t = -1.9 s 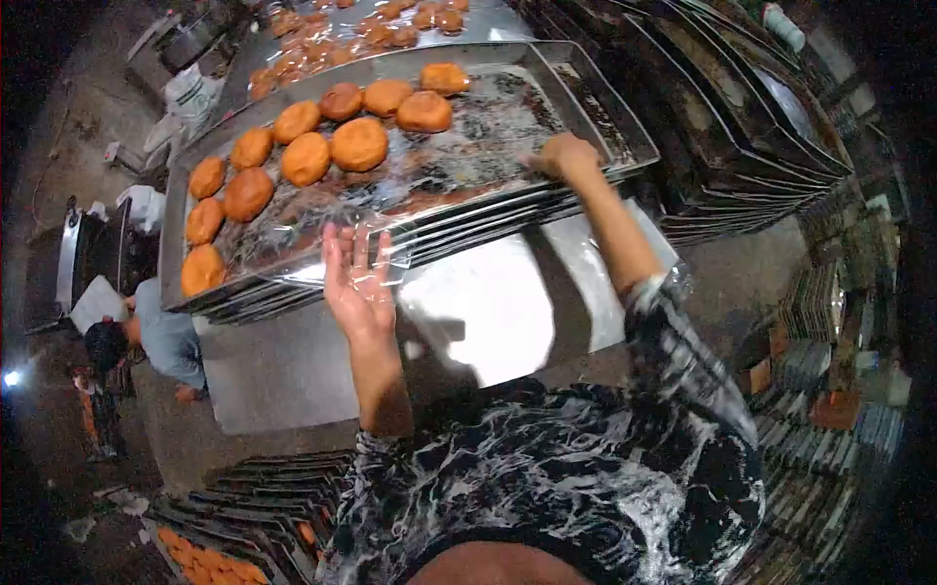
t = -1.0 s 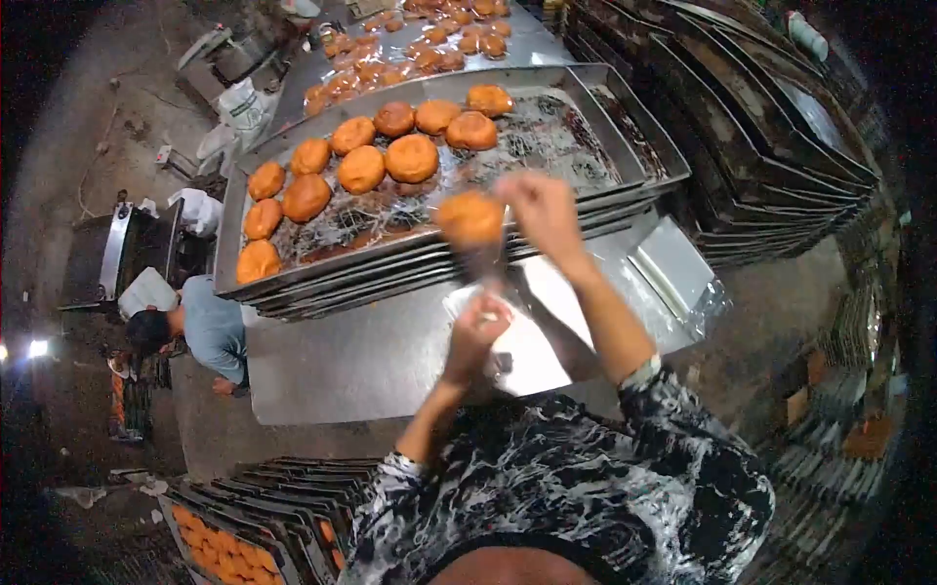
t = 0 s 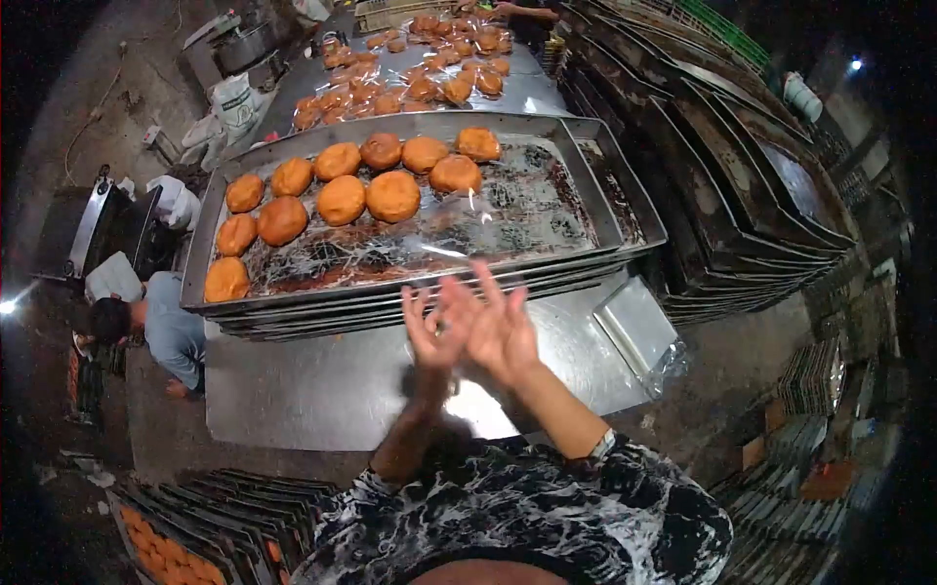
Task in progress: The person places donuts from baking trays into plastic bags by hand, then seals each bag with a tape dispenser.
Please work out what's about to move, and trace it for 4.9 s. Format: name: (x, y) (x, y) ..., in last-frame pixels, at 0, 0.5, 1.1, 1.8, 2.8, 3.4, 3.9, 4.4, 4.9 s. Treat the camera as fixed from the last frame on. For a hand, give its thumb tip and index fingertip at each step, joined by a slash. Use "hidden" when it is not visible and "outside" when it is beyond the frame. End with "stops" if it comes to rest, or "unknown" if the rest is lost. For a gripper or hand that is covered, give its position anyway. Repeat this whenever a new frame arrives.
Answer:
golden-brown donut: (455, 175) (418, 206) (396, 335) (392, 317) (391, 348) (370, 315) hidden hidden hidden
clear plastic bag: (454, 260) (258, 320) (321, 277) (365, 283) (383, 307) (367, 301) hidden hidden hidden
clear plastic bag: hidden hidden hidden hidden hidden hidden hidden (473, 369) (305, 330)
left hand: (454, 321)/(412, 289) (250, 329)/(241, 311) (358, 304)/(334, 275) (377, 324)/(386, 304) (314, 330)/(326, 287) (426, 353)/(408, 315) (460, 401)/(464, 393) (508, 397)/(502, 394) (300, 329)/(328, 310)
right hand: (526, 287)/(471, 267) (414, 218)/(413, 190) (402, 342)/(427, 290) (389, 358)/(423, 294) (395, 382)/(469, 331) (391, 359)/(437, 290) (406, 256)/(414, 215) (517, 393)/(516, 395) (338, 351)/(338, 314)

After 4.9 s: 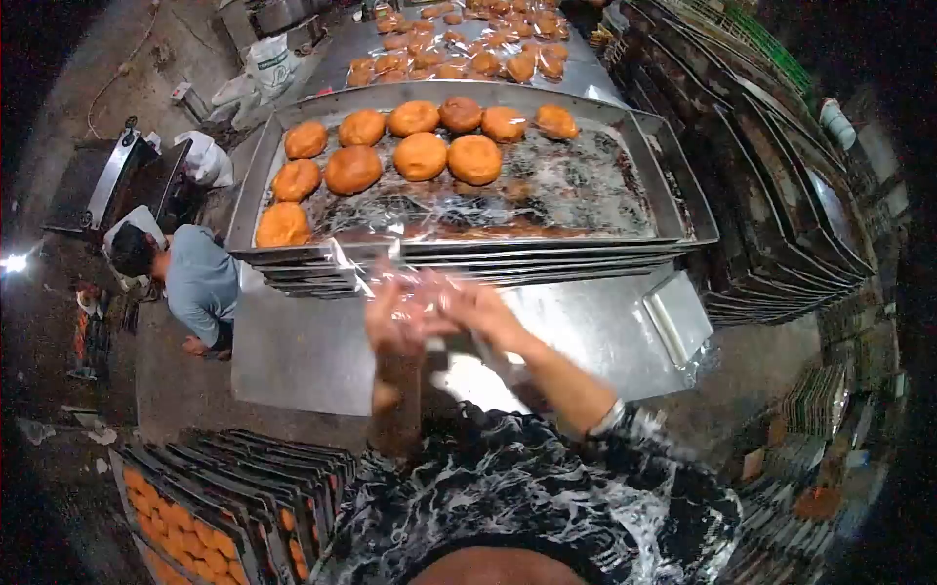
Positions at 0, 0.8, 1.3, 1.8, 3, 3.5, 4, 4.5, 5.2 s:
bagged donut: (556, 121) (556, 121) (556, 121) (556, 121) (604, 134) (588, 146) stops
golden donut: (474, 159) (430, 240) (461, 238) hidden hidden hidden hidden hidden hidden
golden donut: (502, 124) (502, 124) (502, 124) (502, 124) (502, 124) (375, 263) (480, 253) hidden hidden
clear plastic bag: (392, 278) (411, 211) (471, 233) hidden hidden hidden hidden hidden hidden
clear plastic bag: hidden hidden hidden (497, 350) (327, 289) (331, 251) (502, 262) hidden hidden
clear plastic bag: hidden hidden hidden hidden hidden hidden hidden (519, 335) (445, 221)
left hand: (387, 277)/(415, 260) (382, 251)/(396, 217) (492, 305)/(498, 284) (493, 358)/(491, 356) (310, 287)/(321, 260) (317, 268)/(325, 240) (532, 300)/(527, 288) (534, 354)/(535, 352) (447, 249)/(444, 235)
right hand: (442, 302)/(430, 264) (429, 288)/(437, 251) (499, 283)/(514, 252) (519, 396)/(515, 389) (525, 145)/(526, 120) (395, 295)/(382, 269) (550, 292)/(569, 254) (554, 385)/(547, 373) (482, 241)/(449, 236)

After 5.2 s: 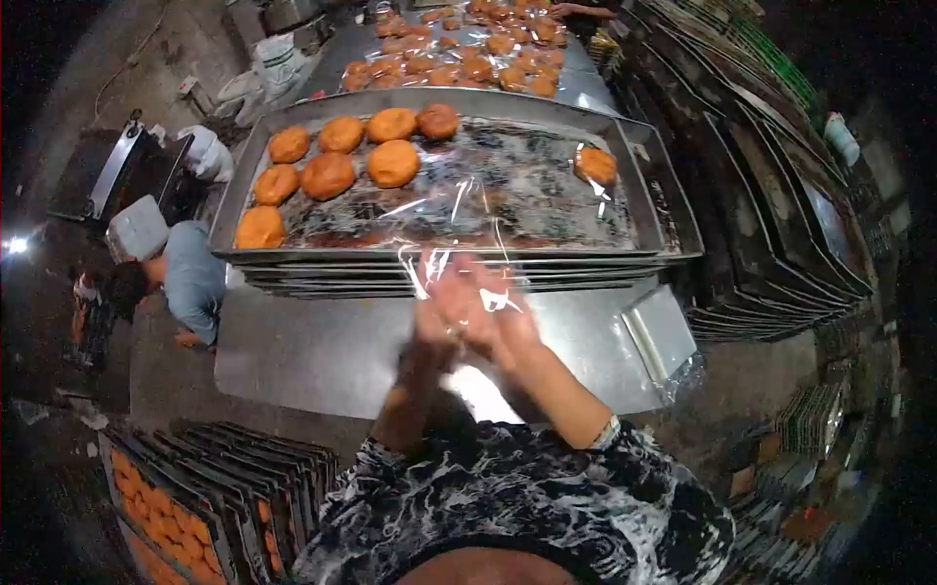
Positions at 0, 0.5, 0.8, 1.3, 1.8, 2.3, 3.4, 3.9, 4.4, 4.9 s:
golden donut: (392, 162) (331, 233) (388, 260) (426, 261) hidden hidden hidden hidden hidden hidden
dark brown donut: (436, 121) (436, 121) (436, 121) (436, 121) (436, 121) (436, 121) (436, 121) (448, 114) (405, 278) (468, 223)
clear plastic bag: (454, 249) (239, 281) (358, 231) (426, 269) hidden hidden hidden hidden hidden hidden
clear plastic bag: hidden hidden hidden hidden (470, 351) (483, 338) (513, 326) (269, 295) (348, 257) (481, 233)
left hand: (455, 276)/(453, 261) (222, 290)/(224, 277) (355, 270)/(386, 234) (455, 331)/(461, 314) (474, 374)/(473, 365) (504, 379)/(509, 370) (532, 352)/(534, 345) (264, 288)/(261, 272) (359, 255)/(367, 231) (478, 329)/(479, 328)
right hand: (488, 270)/(458, 262) (320, 257)/(306, 235) (395, 305)/(395, 269) (473, 274)/(477, 255) (488, 401)/(484, 395) (507, 387)/(506, 379) (550, 318)/(528, 303) (433, 132)/(444, 109) (421, 302)/(418, 243) (514, 215)/(519, 211)

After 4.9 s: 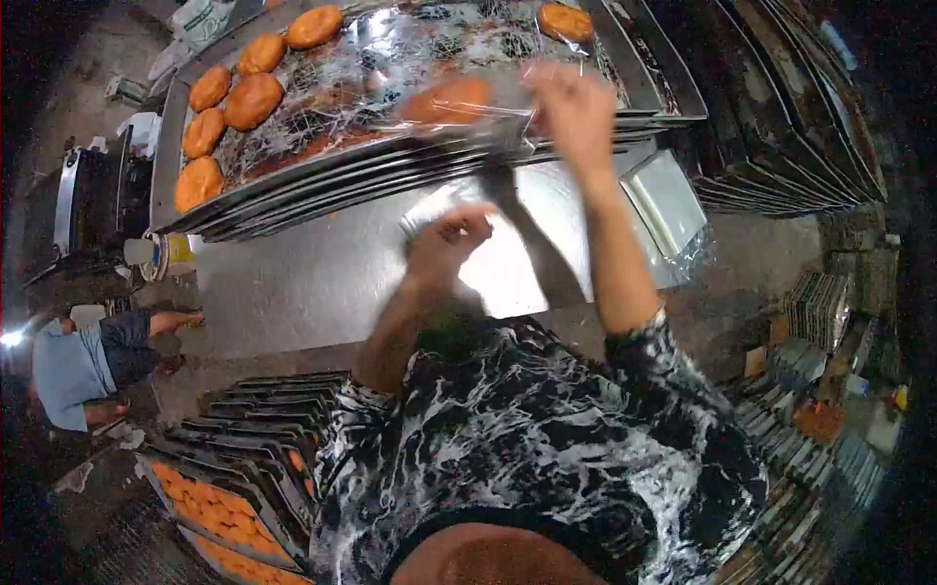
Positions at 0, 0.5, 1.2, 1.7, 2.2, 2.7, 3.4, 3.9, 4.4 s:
bagged donut: (565, 22) (565, 22) (565, 22) (565, 22) (565, 22) (565, 22) (565, 22) outside hidden
large brown donut: (253, 101) (253, 101) (253, 101) (278, 115) (396, 163) (414, 192) (434, 123) hidden hidden
clear plastic bag: hidden (448, 234) (325, 187) (231, 272) (319, 167) (390, 170) (439, 130) hidden hidden
left hand: (483, 229)/(485, 228) (461, 254)/(462, 250) (341, 221)/(356, 192) (215, 276)/(218, 249) (342, 157)/(355, 123) (360, 159)/(352, 129) (498, 199)/(506, 193) (514, 252)/(514, 247) (479, 196)/(490, 193)
right hand: (506, 78)/(513, 75) (470, 283)/(465, 270) (414, 188)/(371, 190) (285, 148)/(258, 115) (407, 214)/(415, 161) (407, 226)/(500, 132) (494, 118)/(509, 98) outside (491, 251)/(477, 231)

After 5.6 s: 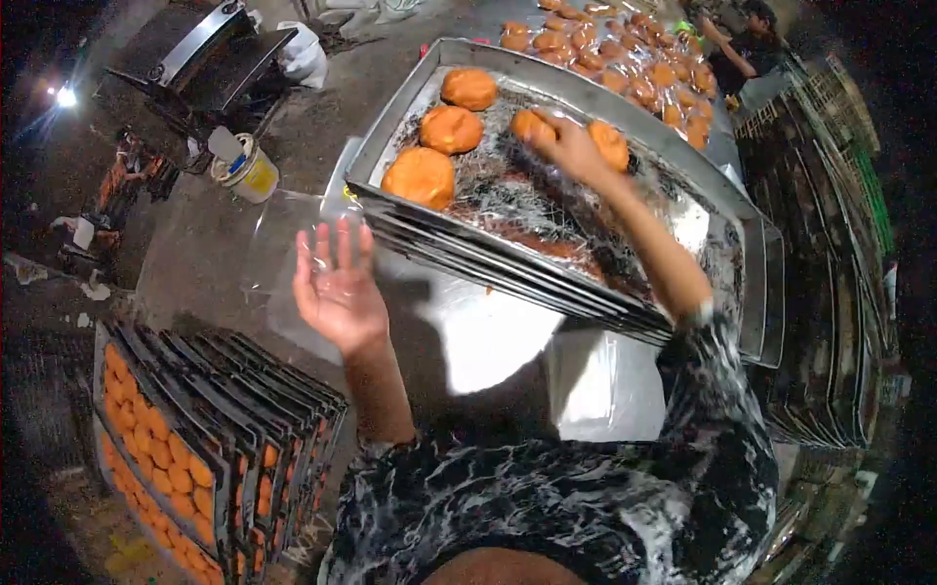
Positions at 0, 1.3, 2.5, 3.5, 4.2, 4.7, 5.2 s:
golden donut: (609, 145) (609, 145) (402, 188) hidden hidden hidden hidden
golden donut: (451, 130) (451, 130) (451, 130) (451, 130) (451, 130) (451, 130) (288, 194)
clear plastic bag: hidden (541, 340) (318, 196) hidden hidden hidden hidden
clear plastic bag: hidden hidden hidden (511, 336) (478, 288) (249, 203) (231, 192)
left hand: (304, 258)/(315, 228) (543, 373)/(545, 367) (307, 207)/(296, 186) (489, 349)/(495, 347) (464, 308)/(467, 300) (243, 198)/(258, 186) (228, 204)/(237, 180)
right hand: (522, 143)/(530, 112) (543, 399)/(546, 383) (410, 210)/(415, 174) (524, 366)/(520, 355) (479, 311)/(481, 305) (332, 146)/(329, 112) (287, 205)/(271, 182)

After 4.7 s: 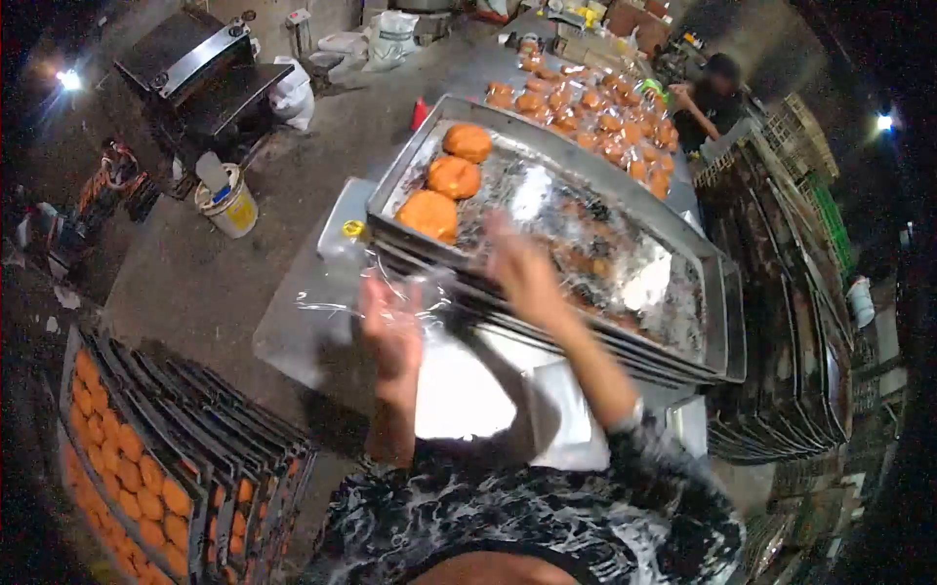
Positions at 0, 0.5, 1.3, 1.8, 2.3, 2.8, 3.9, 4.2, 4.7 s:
golden donut: (454, 177) (421, 291) hidden hidden hidden hidden hidden hidden hidden
golden donut: (427, 215) (427, 215) (427, 215) (427, 215) (427, 215) (427, 215) (417, 359) (438, 358) (481, 363)
clear plastic bag: hidden hidden hidden (512, 386) (383, 285) (308, 260) (340, 272) (394, 311) (400, 290)
left hand: (379, 292)/(376, 275) (381, 303)/(372, 271) (530, 425)/(532, 408) (519, 412)/(514, 412) (375, 306)/(381, 292) (321, 293)/(317, 273) (299, 268)/(308, 265) (372, 323)/(391, 303) (382, 290)/(389, 289)
right hand: (488, 254)/(486, 219) (463, 316)/(454, 293) (609, 228)/(637, 194) (519, 425)/(521, 421) (407, 303)/(390, 274) (316, 260)/(319, 252) (399, 338)/(391, 299) (457, 344)/(433, 333) (488, 377)/(514, 357)

